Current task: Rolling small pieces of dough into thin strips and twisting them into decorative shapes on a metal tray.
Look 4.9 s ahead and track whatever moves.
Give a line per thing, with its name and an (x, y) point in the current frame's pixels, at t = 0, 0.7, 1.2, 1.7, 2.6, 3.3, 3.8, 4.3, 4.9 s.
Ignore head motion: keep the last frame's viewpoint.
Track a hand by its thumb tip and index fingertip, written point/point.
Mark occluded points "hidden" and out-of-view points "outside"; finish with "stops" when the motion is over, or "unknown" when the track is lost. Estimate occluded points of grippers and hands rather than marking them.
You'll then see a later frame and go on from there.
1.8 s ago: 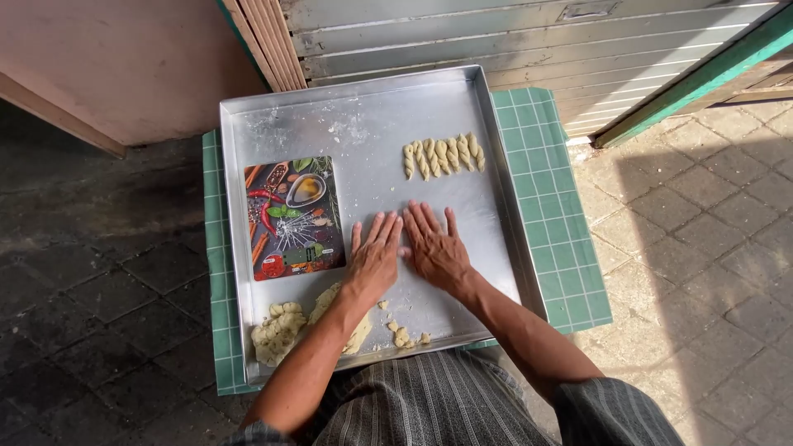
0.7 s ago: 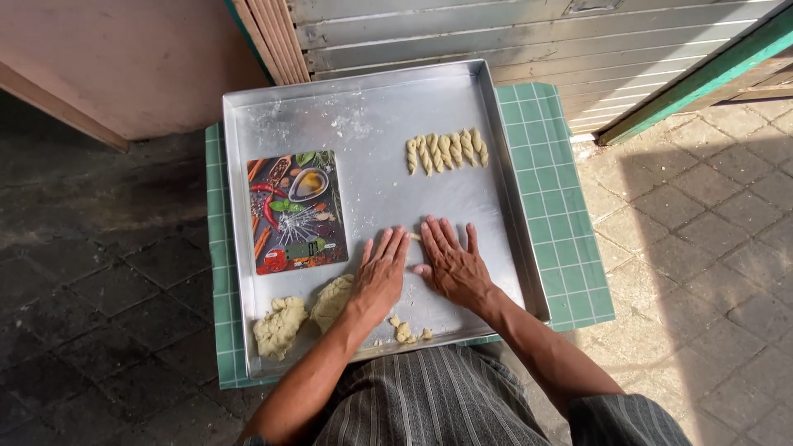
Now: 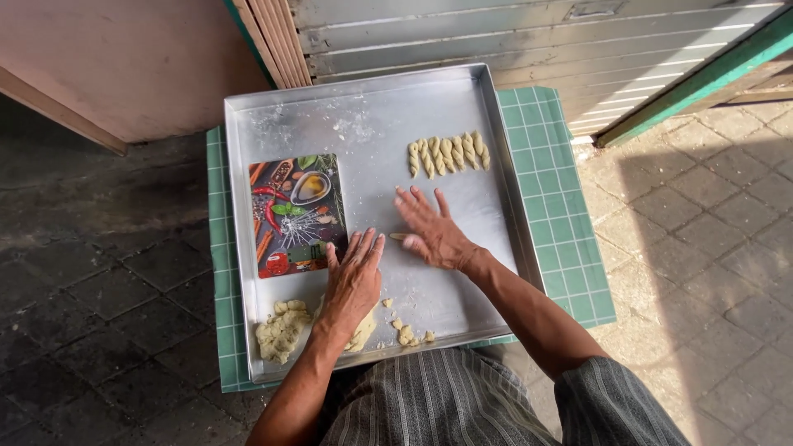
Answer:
thin dough strip: (399, 235) hidden hidden (420, 225) (420, 233) hidden hidden (420, 239) (421, 247)
left hand: (372, 270)/(382, 238) (408, 248)/(408, 221) (412, 236)/(406, 208) (401, 281)/(411, 244) (392, 254)/(405, 224) (413, 232)/(411, 201) (407, 273)/(417, 236) (403, 290)/(415, 257) (414, 277)/(415, 238)
right hand: (401, 241)/(391, 199) (418, 245)/(420, 218) (411, 235)/(418, 204) (427, 268)/(427, 235) (441, 244)/(434, 224) (418, 231)/(417, 201) (428, 263)/(426, 231) (427, 285)/(430, 250) (418, 274)/(422, 230)

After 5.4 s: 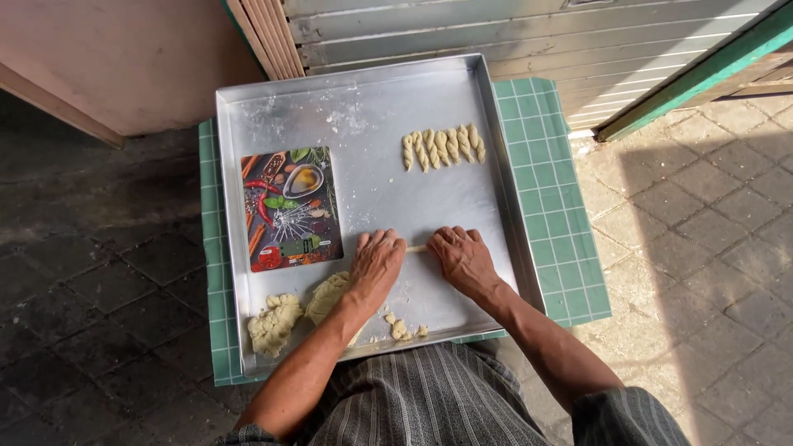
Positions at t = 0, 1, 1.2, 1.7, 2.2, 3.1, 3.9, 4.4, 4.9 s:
thin dough strip: (415, 248) (415, 231) (414, 227) (414, 250) (411, 218) (414, 240) (415, 235) (416, 232) hidden
left hand: (397, 253)/(396, 256) (397, 279)/(407, 244) (408, 256)/(405, 226) (388, 276)/(403, 246) (392, 242)/(399, 223) (391, 248)/(396, 246) (408, 228)/(405, 198) (401, 237)/(400, 235) (401, 250)/(408, 216)
right hand: (434, 247)/(436, 250) (412, 276)/(418, 237) (412, 259)/(423, 217) (423, 274)/(423, 239) (425, 233)/(423, 215) (434, 237)/(430, 223) (411, 227)/(413, 196) (428, 233)/(425, 228) (415, 244)/(415, 216)

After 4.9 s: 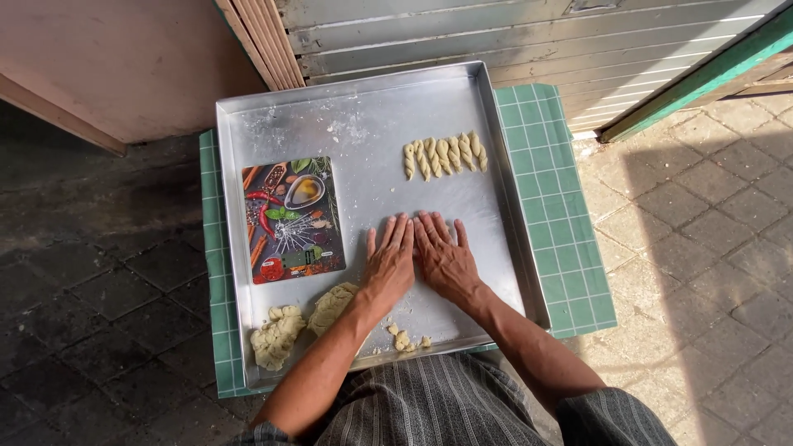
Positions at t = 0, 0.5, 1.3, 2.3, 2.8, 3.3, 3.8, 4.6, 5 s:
left hand: (402, 259)/(409, 224) (413, 266)/(411, 230) (410, 254)/(409, 218) (409, 245)/(404, 215) (413, 267)/(408, 233) (400, 282)/(406, 248) (414, 239)/(412, 208) (398, 244)/(404, 229) (411, 233)/(407, 204)
right hand: (417, 252)/(416, 223) (413, 267)/(418, 227) (413, 253)/(414, 218) (412, 245)/(413, 213) (407, 269)/(415, 232) (410, 286)/(420, 247) (416, 237)/(417, 204) (431, 236)/(430, 224) (413, 232)/(414, 201)

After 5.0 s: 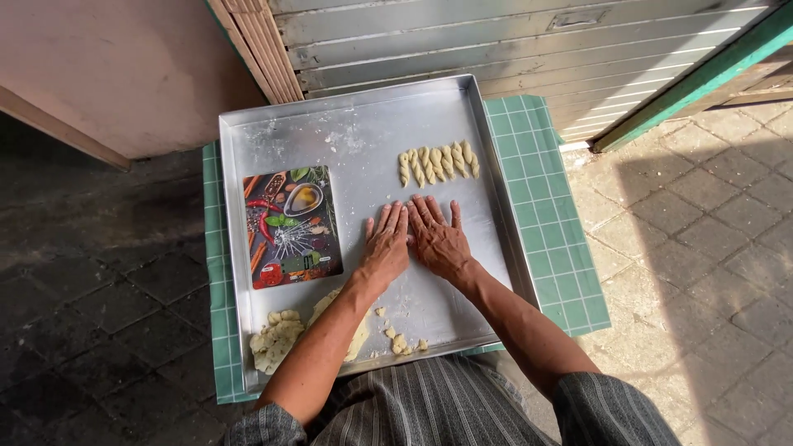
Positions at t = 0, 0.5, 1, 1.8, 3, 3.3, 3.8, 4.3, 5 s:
left hand: (407, 237)/(403, 209) (392, 266)/(400, 243) (404, 263)/(403, 230) (392, 239)/(409, 222) (396, 263)/(404, 242) (393, 240)/(393, 242) (402, 241)/(399, 240) (394, 241)/(393, 243) (377, 241)/(384, 244)
right hand: (410, 237)/(410, 206) (433, 256)/(428, 230) (411, 253)/(411, 223) (433, 244)/(432, 241) (429, 269)/(424, 241) (436, 237)/(436, 232) (421, 241)/(421, 237) (431, 242)/(428, 240) (447, 238)/(440, 234)

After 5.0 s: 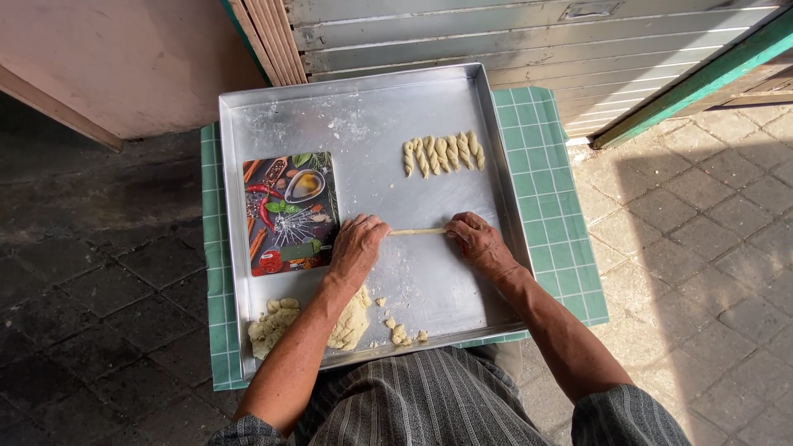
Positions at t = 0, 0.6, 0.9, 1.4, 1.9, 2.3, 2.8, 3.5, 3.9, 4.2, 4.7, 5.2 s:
left hand: (378, 233)/(385, 237) (395, 231)/(392, 238) (401, 229)/(397, 233) (409, 232)/(408, 227) (399, 230)/(397, 229) (406, 229)/(403, 231) (383, 231)/(386, 234) (402, 259)/(406, 227) (407, 262)/(407, 229) (404, 266)/(409, 233) (398, 282)/(407, 247) (403, 229)/(401, 234)
right hand: (449, 233)/(442, 228) (450, 227)/(443, 228) (432, 229)/(429, 226) (416, 234)/(419, 227) (434, 231)/(429, 229) (419, 230)/(420, 228) (447, 233)/(444, 230) (417, 261)/(431, 225) (443, 227)/(435, 226) (416, 250)/(419, 225) (419, 273)/(420, 238) (440, 224)/(437, 222)

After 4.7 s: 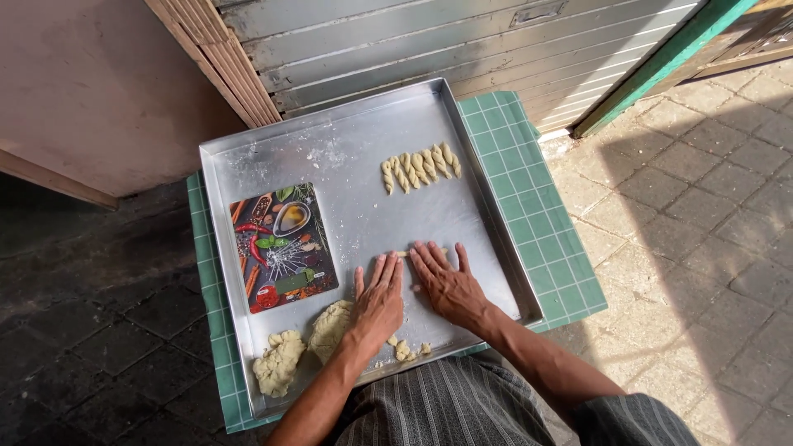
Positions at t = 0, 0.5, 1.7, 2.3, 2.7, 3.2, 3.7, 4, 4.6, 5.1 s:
thin dough strip: (404, 254) (409, 238) (409, 239) (406, 247) (409, 261) (418, 245) (412, 247) (416, 246) stops
left hand: (394, 299)/(398, 263) (392, 246)/(391, 251) (396, 263)/(402, 233) (402, 258)/(397, 231) (395, 288)/(399, 260) (390, 269)/(384, 248) (391, 257)/(385, 261) (404, 280)/(406, 244) (408, 254)/(406, 246) (406, 259)/(403, 251)
right hand: (414, 287)/(410, 252) (428, 236)/(425, 234) (406, 258)/(412, 221) (401, 258)/(406, 222) (410, 291)/(415, 253) (443, 274)/(459, 232) (433, 248)/(435, 247) (422, 270)/(425, 240) (429, 246)/(429, 241) (432, 247)/(428, 241)

